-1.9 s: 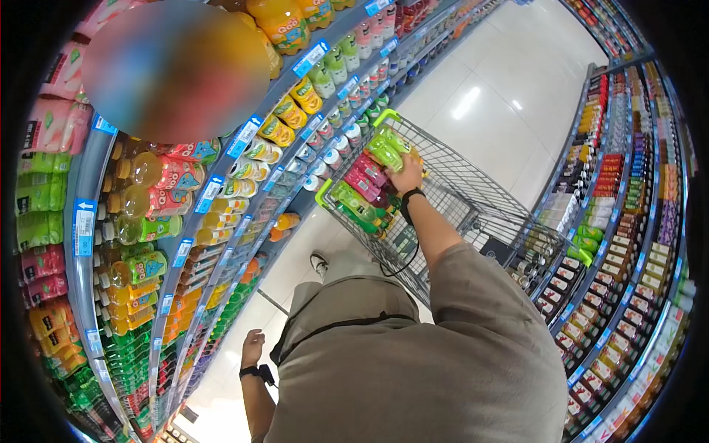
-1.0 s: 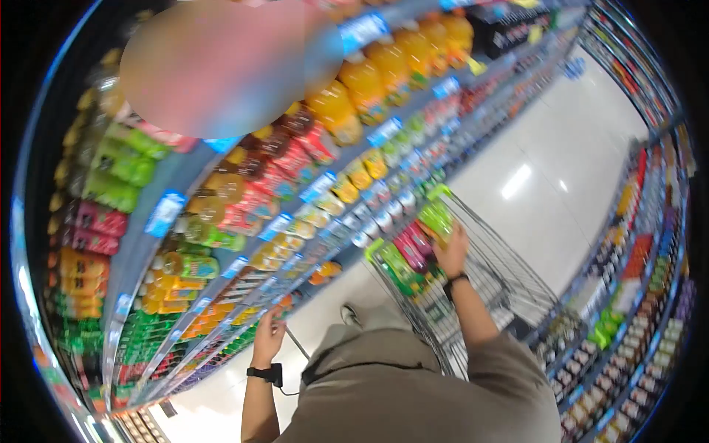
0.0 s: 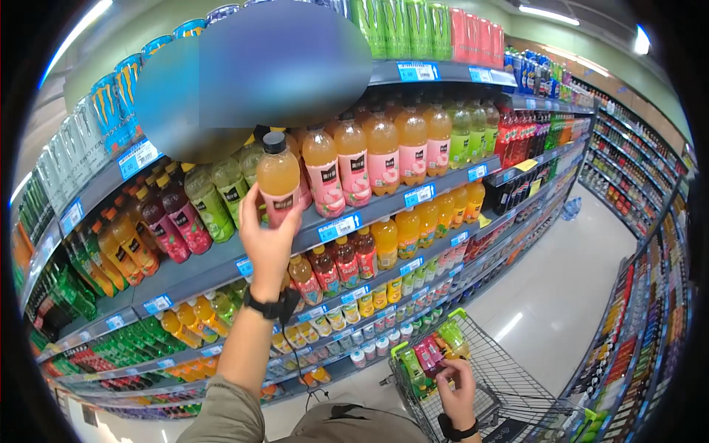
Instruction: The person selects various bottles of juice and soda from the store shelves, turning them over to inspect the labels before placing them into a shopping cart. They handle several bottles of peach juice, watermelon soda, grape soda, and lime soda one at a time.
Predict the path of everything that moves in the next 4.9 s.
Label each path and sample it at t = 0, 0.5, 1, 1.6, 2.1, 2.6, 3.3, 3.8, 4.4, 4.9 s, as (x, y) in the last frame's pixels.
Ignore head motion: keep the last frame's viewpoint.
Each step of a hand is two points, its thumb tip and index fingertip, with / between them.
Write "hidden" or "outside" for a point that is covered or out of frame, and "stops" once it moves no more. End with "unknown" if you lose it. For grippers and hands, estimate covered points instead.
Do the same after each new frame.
small pink-label peach juice bottle: (279, 183) (282, 326) (236, 347) (285, 335) (321, 321) (334, 327) (414, 347) (437, 348) (449, 332) (461, 330)
left hand: (298, 206)/(262, 184) (289, 321)/(338, 322) (277, 341)/(328, 365) (312, 353)/(341, 358) (318, 314)/(344, 358) (325, 321)/(351, 365) (381, 351)/(395, 334) (377, 355)/(381, 338) (285, 436)/(283, 434) (325, 359)/(323, 350)
right hand: (438, 378)/(445, 364) (333, 357)/(356, 311) (289, 378)/(323, 333) (351, 341)/(373, 327) (368, 335)/(387, 314) (375, 342)/(393, 321) (428, 356)/(420, 354) (424, 370)/(435, 361) (444, 353)/(454, 343) (468, 356)/(480, 345)

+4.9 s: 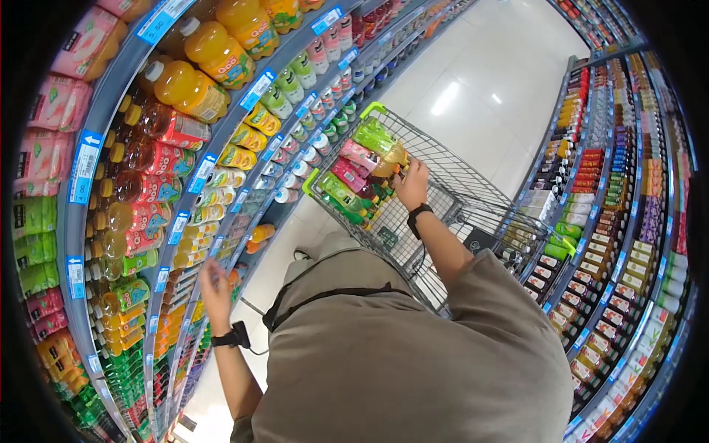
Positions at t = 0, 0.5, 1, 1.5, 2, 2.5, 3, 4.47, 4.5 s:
small pink-label peach juice bottle: (368, 158) (402, 133) stops
small pink-label peach juice bottle: (40, 155) (40, 155) hidden (26, 208) (265, 224) (346, 251) (372, 217) (394, 144) (392, 142)
wire shopping cart with green corners: (432, 205) (445, 191) (461, 188) stops
left hand: (221, 272)/(214, 261) (96, 223)/(79, 214) unknown
right hand: (398, 176)/(410, 158) (398, 219)/(397, 213) (398, 230)/(397, 217) (397, 219)/(398, 197) (288, 277)/(296, 166) (342, 284)/(347, 246) (370, 242)/(374, 230) (404, 149)/(413, 120) (405, 147)/(414, 118)

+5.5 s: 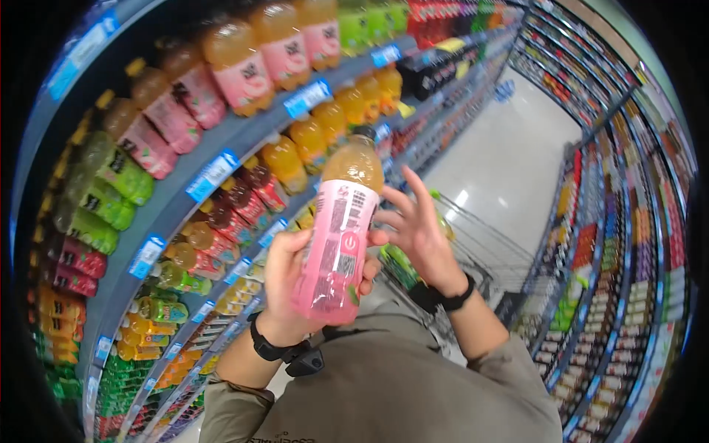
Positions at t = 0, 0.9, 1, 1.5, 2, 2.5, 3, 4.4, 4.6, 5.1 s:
small pink-label peach juice bottle: (341, 230) (427, 256) (424, 263) (419, 252) (407, 250) (412, 247) (418, 245) stops
large pink-label peach juice bottle: (238, 69) (238, 69) (238, 69) (238, 69) (238, 69) (238, 69) (238, 69) (287, 109) (335, 169) (448, 265)
left hand: (297, 225)/(367, 220) (416, 275)/(424, 244) (416, 271)/(428, 247) (383, 260)/(383, 242) (311, 403)/(309, 409) (317, 350)/(317, 348) (319, 317)/(313, 308) (221, 98)/(274, 54) (280, 137)/(377, 115) (458, 287)/(454, 230)
right hand: (420, 232)/(407, 170) (460, 222)/(443, 213) (454, 244)/(437, 244) (423, 264)/(424, 253) (411, 263)/(423, 251) (419, 260)/(429, 248) (432, 265)/(442, 251) (470, 225)/(476, 206) (465, 238)/(472, 219) (509, 250)/(472, 244)

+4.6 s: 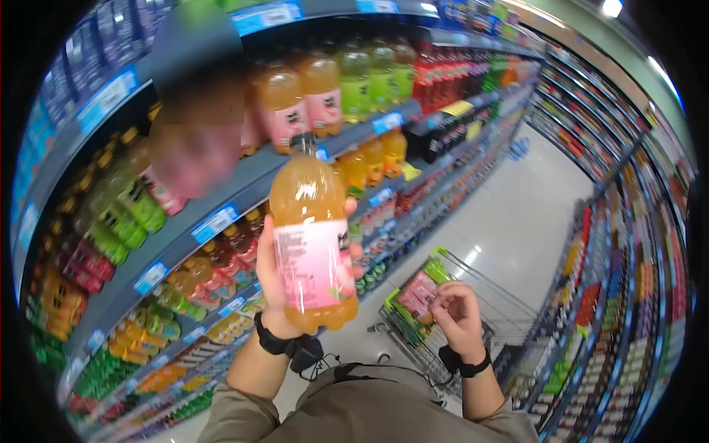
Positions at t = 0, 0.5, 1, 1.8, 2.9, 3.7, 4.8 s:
small pink-label peach juice bottle: (412, 306) (412, 306) (412, 306) (412, 306) (418, 307) (429, 308) (429, 308)
large pink-label peach juice bottle: (311, 241) (417, 334) (446, 335) (429, 357) hidden hidden hidden
large pink-label peach juice bottle: (282, 107) (282, 107) (282, 107) hidden hidden (277, 107) (413, 260)
left hand: (260, 215)/(344, 202) (414, 357)/(422, 304) (452, 347)/(479, 345) (425, 362)/(431, 341) (425, 359)/(435, 338) (318, 116)/(268, 102) (390, 250)/(447, 262)
right hand: (434, 312)/(442, 294) (476, 325)/(443, 316) (483, 336)/(452, 339) (438, 360)/(437, 351) (436, 317)/(436, 317) (451, 333)/(446, 329) (458, 264)/(445, 211)

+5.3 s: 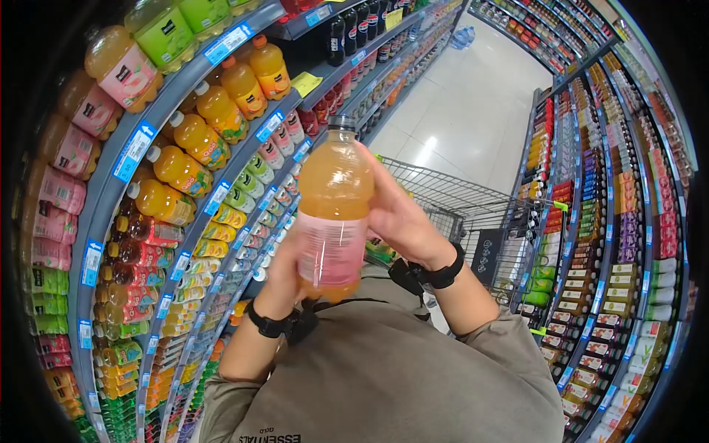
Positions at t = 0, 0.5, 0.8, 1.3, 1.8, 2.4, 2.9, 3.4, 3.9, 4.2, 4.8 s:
small pink-label peach juice bottle: (370, 234) (370, 234) (370, 234) (370, 234) (370, 234) (370, 234) (370, 234) (370, 234) (370, 234) (414, 244) (400, 235)
large pink-label peach juice bottle: (333, 213) (373, 205) (366, 221) (389, 218) (417, 234) (423, 260) (413, 263) (409, 252) (403, 250) stops
left hand: (306, 233)/(338, 211) (372, 250)/(347, 202) (344, 251)/(367, 235) (368, 237)/(365, 194) (406, 234)/(422, 215) (366, 252)/(356, 223) (368, 251)/(357, 223) (369, 248)/(358, 220) (356, 246)/(349, 214) (385, 240)/(390, 227) (366, 236)/(360, 231)
right hand: (354, 228)/(353, 141) (400, 169)/(382, 151) (386, 175)/(367, 163) (437, 213)/(401, 195) (428, 249)/(424, 234) (427, 270)/(430, 255) (430, 261)/(432, 278) (421, 246)/(423, 251) (422, 250)/(424, 253) (426, 246)/(422, 254) (418, 238)/(411, 240)

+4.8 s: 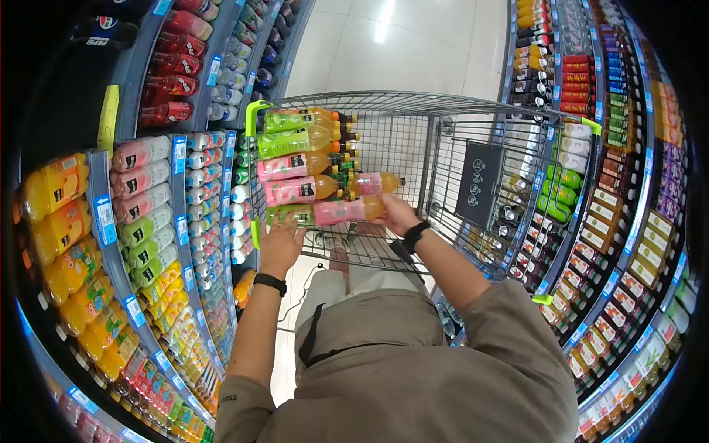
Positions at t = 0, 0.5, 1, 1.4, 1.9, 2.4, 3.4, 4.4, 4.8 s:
small pink-label peach juice bottle: (348, 210) (294, 215) (302, 211) stops
large pink-label peach juice bottle: hidden hidden hidden hidden hidden hidden (289, 402) (402, 157) (384, 166)
left hand: (302, 232)/(294, 221) (277, 240)/(266, 230) (301, 237)/(292, 214) (310, 237)/(304, 215) (242, 285)/(213, 267) unknown
right hand: (379, 193)/(371, 195) (326, 201)/(321, 212) (337, 199)/(336, 217) (357, 196)/(351, 206) (389, 221)/(387, 216) (293, 380)/(286, 371) outside/(285, 417) (417, 179)/(412, 149) (395, 172)/(387, 154)

